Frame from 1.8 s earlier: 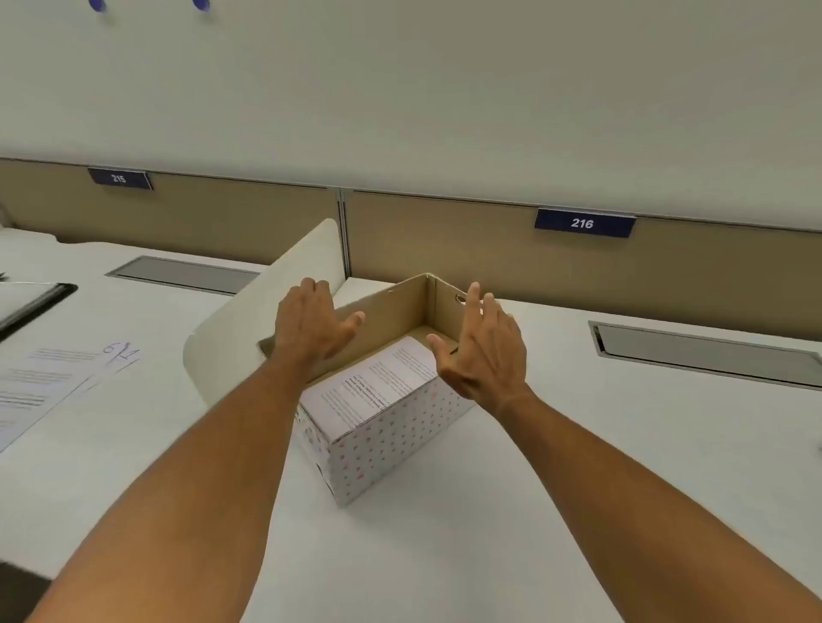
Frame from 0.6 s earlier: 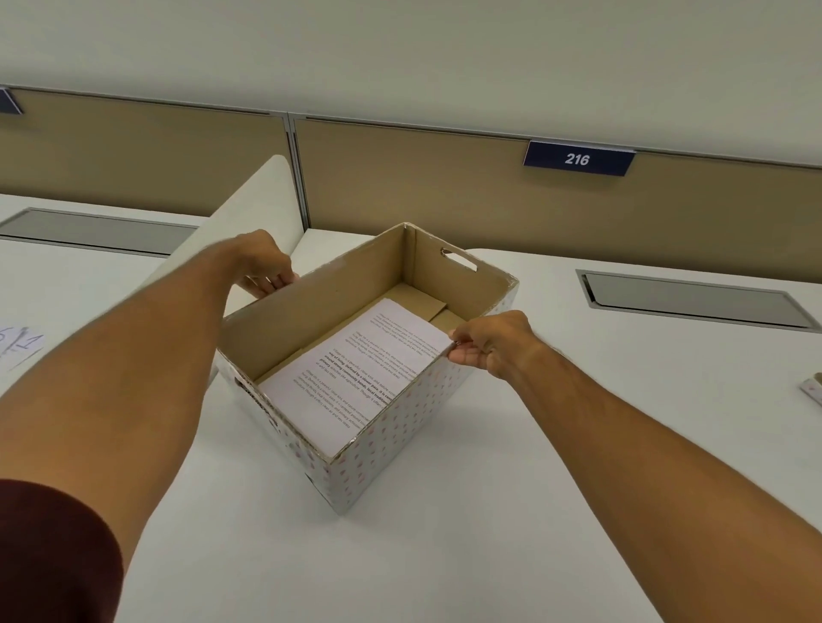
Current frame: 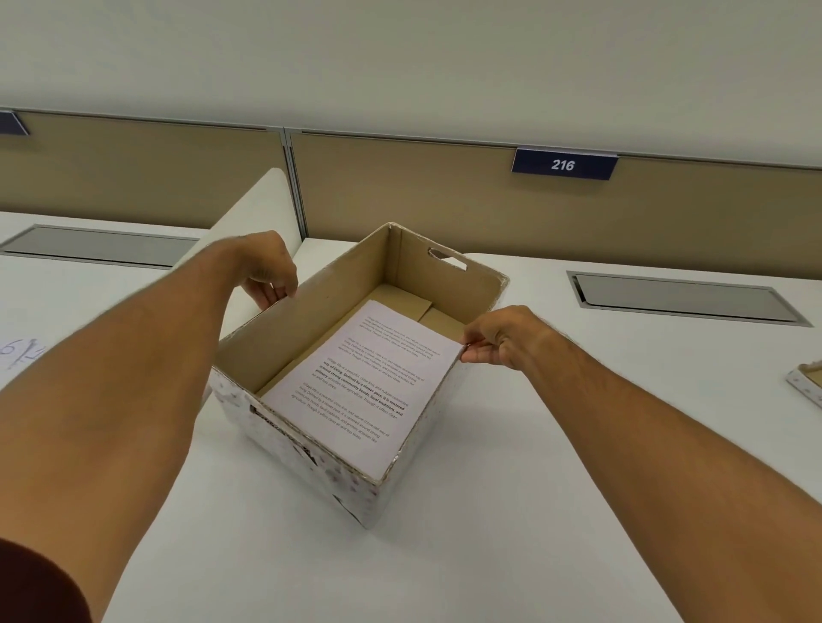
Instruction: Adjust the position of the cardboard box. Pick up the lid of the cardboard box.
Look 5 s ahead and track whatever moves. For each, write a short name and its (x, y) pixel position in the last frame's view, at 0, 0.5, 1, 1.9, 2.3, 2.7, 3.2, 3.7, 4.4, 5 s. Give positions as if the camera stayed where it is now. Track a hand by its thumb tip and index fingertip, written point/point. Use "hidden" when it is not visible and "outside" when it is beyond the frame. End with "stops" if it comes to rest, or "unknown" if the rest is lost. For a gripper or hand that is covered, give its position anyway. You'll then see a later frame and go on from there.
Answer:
white patterned cardboard box: (358, 370) (469, 393) (692, 431) (701, 434) (695, 428) stops
box lid with pink hearts: (808, 382) (808, 382) (808, 382) (808, 382) (808, 382) (808, 382) (808, 382) (808, 382) outside outside
left hand: (286, 297)/(283, 296) (385, 317)/(381, 315) (568, 370)/(570, 374) (589, 384)/(589, 389) (590, 383)/(584, 385) (636, 351)/(592, 330) (811, 383)/(766, 294) outside outside outside
right hand: (468, 341)/(469, 341) (590, 342)/(589, 341) (755, 346)/(756, 345) (751, 354)/(758, 355) (754, 347)/(769, 351) (768, 343)/(783, 320) outside outside outside outside

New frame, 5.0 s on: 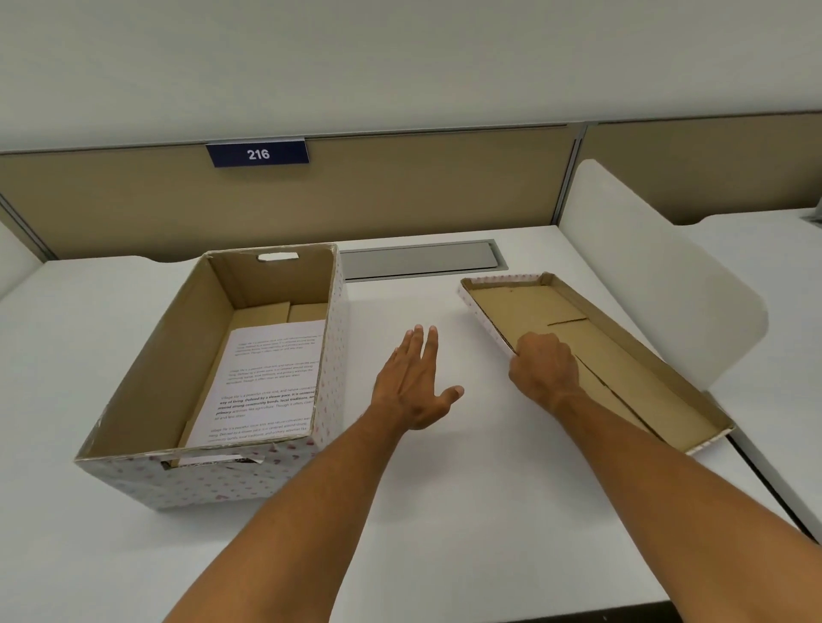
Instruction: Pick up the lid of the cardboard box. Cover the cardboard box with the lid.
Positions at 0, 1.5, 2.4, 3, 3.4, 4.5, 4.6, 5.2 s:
white patterned cardboard box: (231, 376) (231, 376) (231, 376) (231, 376) (231, 376) (217, 486) (215, 486) (223, 480)
box lid with pink hearts: (595, 360) (430, 259) (233, 307) (225, 336) (229, 342) (233, 347) (233, 349) (239, 345)
left hand: (462, 380)/(431, 324) (316, 242)/(319, 249) (159, 274)/(159, 287) (150, 303)/(152, 314) (158, 316)/(156, 326) (159, 322)/(155, 326) (158, 322)/(154, 326) (164, 317)/(158, 320)
right hand: (527, 358)/(528, 369) (506, 200)/(510, 213) (327, 272)/(341, 283) (312, 303)/(327, 315) (312, 307)/(327, 319) (309, 311)/(324, 314) stops

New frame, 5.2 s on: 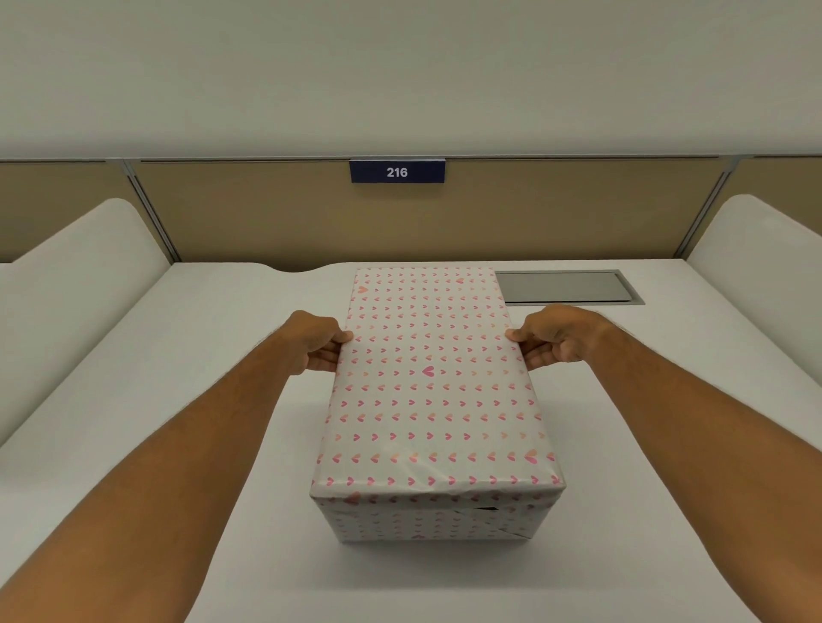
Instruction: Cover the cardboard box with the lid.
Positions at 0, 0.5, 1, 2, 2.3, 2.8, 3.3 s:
white patterned cardboard box: (434, 523) (414, 502) (317, 492) (117, 385) (108, 381) stops
box lid with pink hearts: (432, 375) (397, 364) (304, 357) (149, 294) (142, 289) stops
left hand: (355, 340)/(343, 341) (321, 336)/(312, 341) (219, 329)/(210, 336) (73, 249)/(86, 267) (54, 221)/(84, 262) (53, 215)/(87, 265) (70, 212)/(75, 242)
right hand: (506, 339)/(511, 343) (470, 324)/(472, 329) (376, 307)/(380, 312) (213, 264)/(222, 267) (206, 260)/(216, 263) (197, 235)/(209, 261) (204, 233)/(217, 255)

